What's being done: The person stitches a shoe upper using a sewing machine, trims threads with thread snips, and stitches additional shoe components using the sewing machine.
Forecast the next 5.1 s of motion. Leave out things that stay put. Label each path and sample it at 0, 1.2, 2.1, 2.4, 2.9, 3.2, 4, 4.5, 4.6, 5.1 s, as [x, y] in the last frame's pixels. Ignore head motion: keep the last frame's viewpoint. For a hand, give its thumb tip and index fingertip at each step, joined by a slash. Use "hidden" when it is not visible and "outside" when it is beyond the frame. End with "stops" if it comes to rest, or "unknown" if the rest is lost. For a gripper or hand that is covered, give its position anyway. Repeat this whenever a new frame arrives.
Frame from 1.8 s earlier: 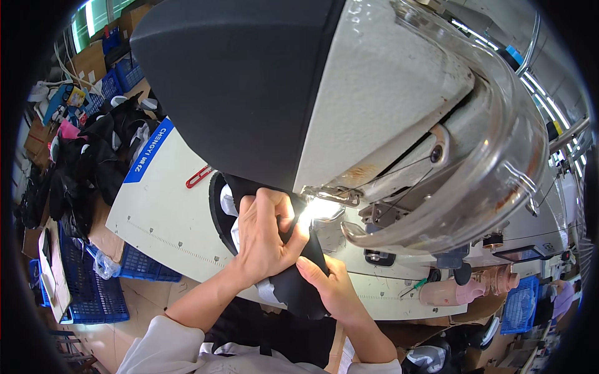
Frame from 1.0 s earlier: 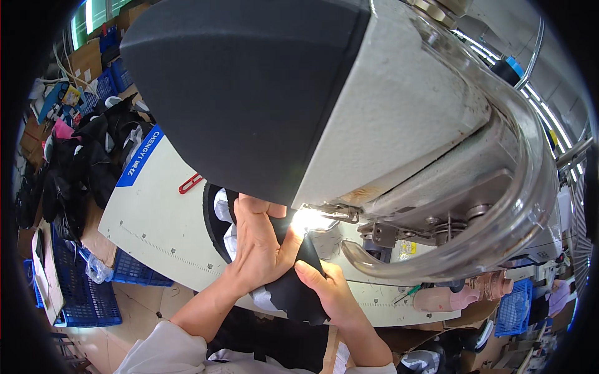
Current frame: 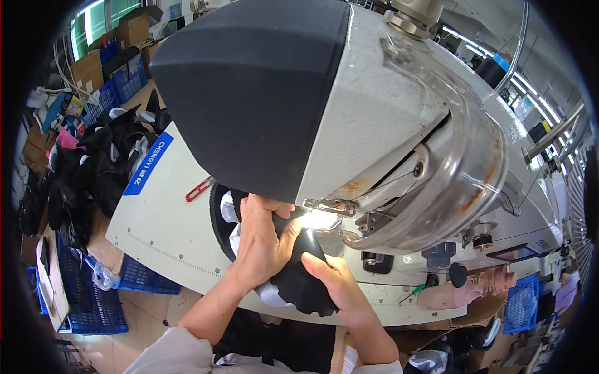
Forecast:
black shoe upper with white lining and strap: [288, 269] [281, 270] [274, 270] [282, 266] [280, 279] [261, 257] [234, 255] [232, 277] [236, 265] [256, 244]
left hand: [293, 226]/[286, 207] [287, 229]/[272, 235] [287, 224]/[281, 229] [285, 221]/[278, 225] [271, 230]/[268, 219] [261, 277]/[267, 239] [217, 315]/[225, 309] [230, 242]/[229, 244] [241, 230]/[246, 234] [262, 173]/[268, 159]
right hand: [306, 257]/[295, 264] [307, 249]/[290, 260] [311, 245]/[296, 246] [305, 242]/[293, 241] [306, 241]/[290, 238] [284, 273]/[273, 257] [263, 290]/[272, 280] [255, 281]/[270, 280] [277, 263]/[296, 261] [303, 237]/[310, 236]

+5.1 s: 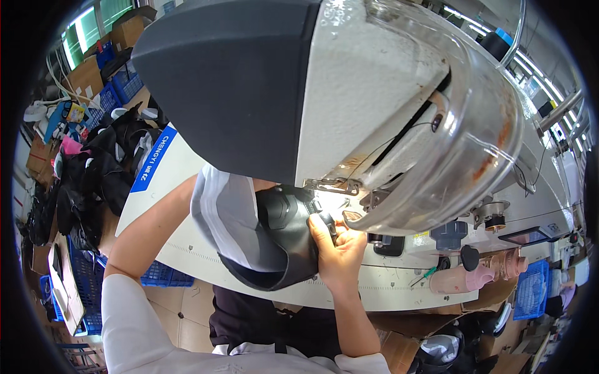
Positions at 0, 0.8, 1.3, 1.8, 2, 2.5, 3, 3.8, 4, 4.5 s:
black shoe upper with white lining and strap: [262, 229] [246, 186] [265, 234] [266, 236] [266, 236] [266, 233] [265, 223] [288, 235] [289, 249] [285, 240]
left hand: [265, 157]/[270, 142] [309, 257]/[300, 248] [309, 215]/[285, 194] [300, 201]/[297, 196] [299, 198]/[290, 200] [298, 199]/[293, 195] [296, 192]/[294, 196] [267, 225]/[273, 214] [294, 218]/[288, 210] [302, 210]/[296, 213]
right hand: [311, 221]/[318, 219] [293, 226]/[296, 236] [285, 227]/[291, 231] [298, 228]/[299, 229] [302, 227]/[301, 227] [299, 226]/[300, 226] [301, 220]/[303, 221] [306, 260]/[315, 260] [317, 257]/[325, 262] [316, 257]/[326, 243]

